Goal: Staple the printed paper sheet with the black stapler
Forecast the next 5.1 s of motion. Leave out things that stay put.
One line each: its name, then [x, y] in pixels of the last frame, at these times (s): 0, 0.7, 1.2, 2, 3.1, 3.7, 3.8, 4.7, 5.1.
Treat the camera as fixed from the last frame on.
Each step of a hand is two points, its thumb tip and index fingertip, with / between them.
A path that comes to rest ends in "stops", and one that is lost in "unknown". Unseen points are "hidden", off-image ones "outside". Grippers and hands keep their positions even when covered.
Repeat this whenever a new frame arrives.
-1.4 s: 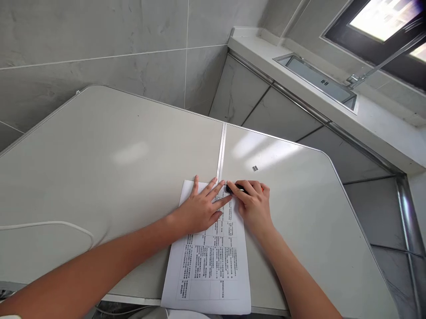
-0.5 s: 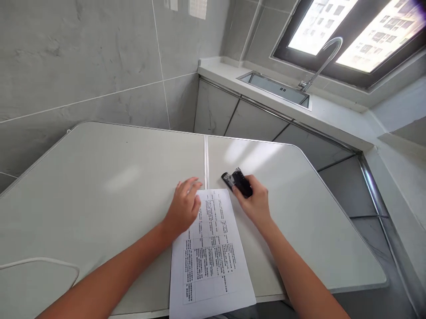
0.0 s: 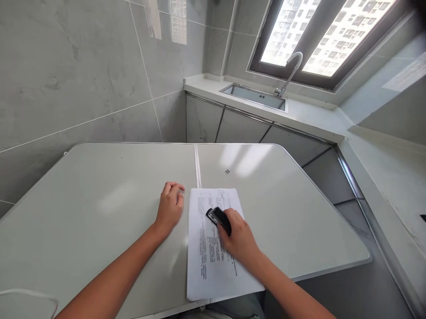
black stapler: [220, 220] [241, 218] [232, 221] [202, 224] [206, 222] [202, 210] [201, 211] [203, 201] [204, 202]
printed paper sheets: [218, 243] [238, 235] [234, 243] [198, 247] [200, 242] [201, 232] stops
left hand: [179, 194]/[186, 193] [212, 221]/[217, 204] [212, 222]/[216, 205] [165, 216]/[180, 205] [179, 220]/[183, 199] [181, 211]/[183, 191] [181, 210]/[183, 191] [187, 210]/[189, 203] [186, 209]/[189, 204]
right hand: [224, 225]/[223, 223] [223, 189]/[224, 177] [211, 189]/[210, 174] [176, 193]/[176, 179] [201, 192]/[197, 184] [209, 213]/[201, 205] [209, 212]/[200, 205] [224, 195]/[221, 203] [222, 194]/[234, 207]

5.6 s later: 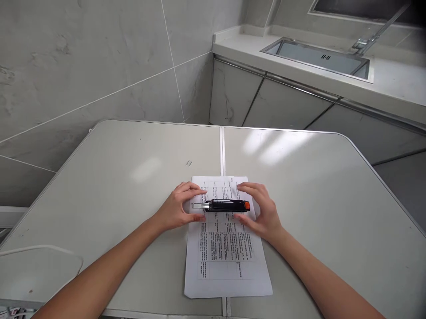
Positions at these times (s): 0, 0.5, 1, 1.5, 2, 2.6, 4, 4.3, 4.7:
small strip of staples: hidden hidden [193, 203] [189, 186] [177, 192] [209, 254] [265, 167] stops
left hand: [206, 214]/[208, 194] [195, 190]/[211, 194] [194, 192]/[208, 193] [187, 183]/[193, 175] [186, 193]/[186, 180] [210, 267]/[208, 242] [183, 171]/[190, 169] [181, 176]/[186, 174] [185, 181]/[189, 182]
right hand: [235, 210]/[236, 193] [235, 230]/[224, 235] [238, 220]/[231, 219] [233, 208]/[233, 201] [233, 212]/[232, 203] [225, 261]/[221, 258] [277, 165]/[277, 169] [241, 208]/[241, 205] [228, 210]/[228, 202]

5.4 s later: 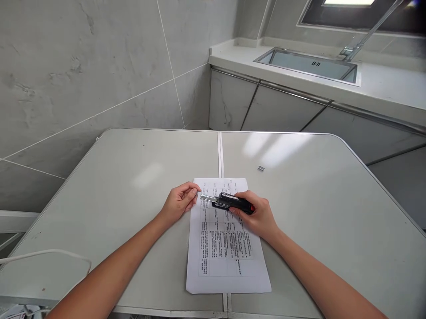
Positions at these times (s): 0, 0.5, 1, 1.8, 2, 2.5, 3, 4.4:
black stapler: [233, 203] [233, 203] [233, 202] [234, 202] [233, 203] [233, 203] [233, 202] [235, 219]
small strip of staples: hidden [196, 199] [196, 192] [207, 197] [204, 196] [204, 196] [205, 197] hidden
left hand: [197, 189]/[198, 193] [198, 191]/[199, 201] [198, 187]/[202, 190] [206, 200]/[209, 197] [206, 201]/[210, 191] [208, 200]/[207, 194] [209, 200]/[209, 197] [214, 221]/[211, 199]
right hand: [232, 207]/[234, 200] [233, 208]/[234, 200] [233, 207]/[234, 201] [233, 208]/[234, 201] [233, 207]/[234, 201] [233, 207]/[234, 201] [233, 207]/[234, 201] [236, 225]/[234, 217]

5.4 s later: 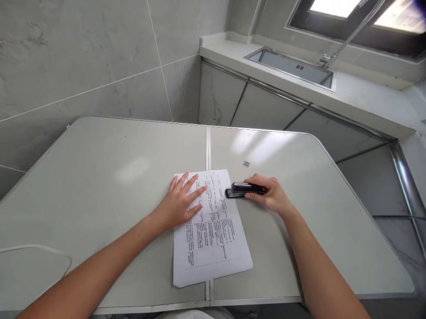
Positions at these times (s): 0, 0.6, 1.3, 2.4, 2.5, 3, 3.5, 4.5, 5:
black stapler: [246, 190] [238, 196] [228, 184] [224, 184] [223, 184] [222, 185] [223, 185] [193, 213] [229, 212]
printed paper sheets: [208, 227] [187, 237] [198, 246] stops
left hand: [200, 205]/[206, 188] [202, 202]/[209, 190] [213, 215]/[219, 194] stops
right hand: [245, 193]/[243, 187] [235, 202]/[233, 195] [232, 188]/[223, 178] [229, 188]/[219, 180] [229, 189]/[218, 180] [229, 188]/[218, 181] [232, 191]/[214, 182] [201, 219]/[196, 212] [242, 195]/[239, 190]

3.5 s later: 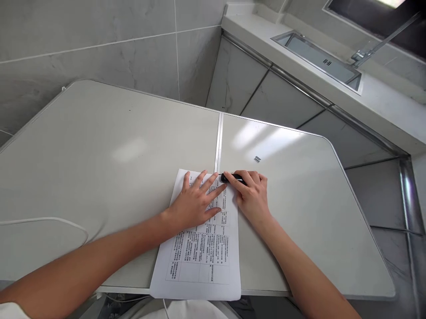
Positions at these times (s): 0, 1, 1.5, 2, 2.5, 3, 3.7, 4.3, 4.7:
black stapler: [233, 178] [201, 203] [238, 206] [238, 206] [218, 202] [188, 193] [183, 194] [175, 196] [175, 194]
printed paper sheets: [200, 235] [200, 235] [200, 235] [234, 238] [213, 232] [184, 225] [177, 229] [170, 228] [169, 227]
left hand: [220, 207]/[227, 186] [180, 163]/[184, 161] [183, 163]/[188, 157] [209, 202]/[222, 187] [188, 196]/[204, 184] [164, 187]/[168, 184] [156, 181]/[162, 181] [152, 182]/[153, 181] [148, 184]/[154, 182]
right hand: [242, 185]/[225, 173] [209, 210]/[205, 203] [255, 191]/[252, 186] [238, 174]/[238, 160] [229, 164]/[218, 160] [199, 153]/[190, 157] [201, 175]/[188, 173] [196, 185]/[185, 177] [197, 182]/[198, 169]

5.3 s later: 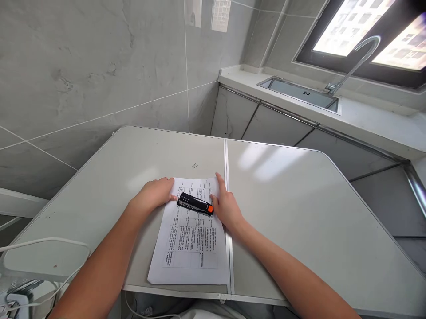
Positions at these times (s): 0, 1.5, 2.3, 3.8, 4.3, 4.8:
black stapler: [195, 205] [229, 202] [230, 201] [232, 199] [235, 194] [232, 200]
printed paper sheets: [192, 232] [229, 229] stops
small strip of staples: hidden hidden hidden hidden [206, 184] [215, 196]
left hand: [175, 197]/[170, 193] [216, 210]/[212, 200] [216, 207]/[213, 201] [213, 188]/[219, 180] [206, 180]/[211, 180] [206, 190]/[214, 184]
right hand: [215, 196]/[218, 176] [233, 209]/[229, 199] [238, 204]/[237, 191] [241, 206]/[233, 207] [245, 201]/[239, 197] [230, 206]/[232, 197]

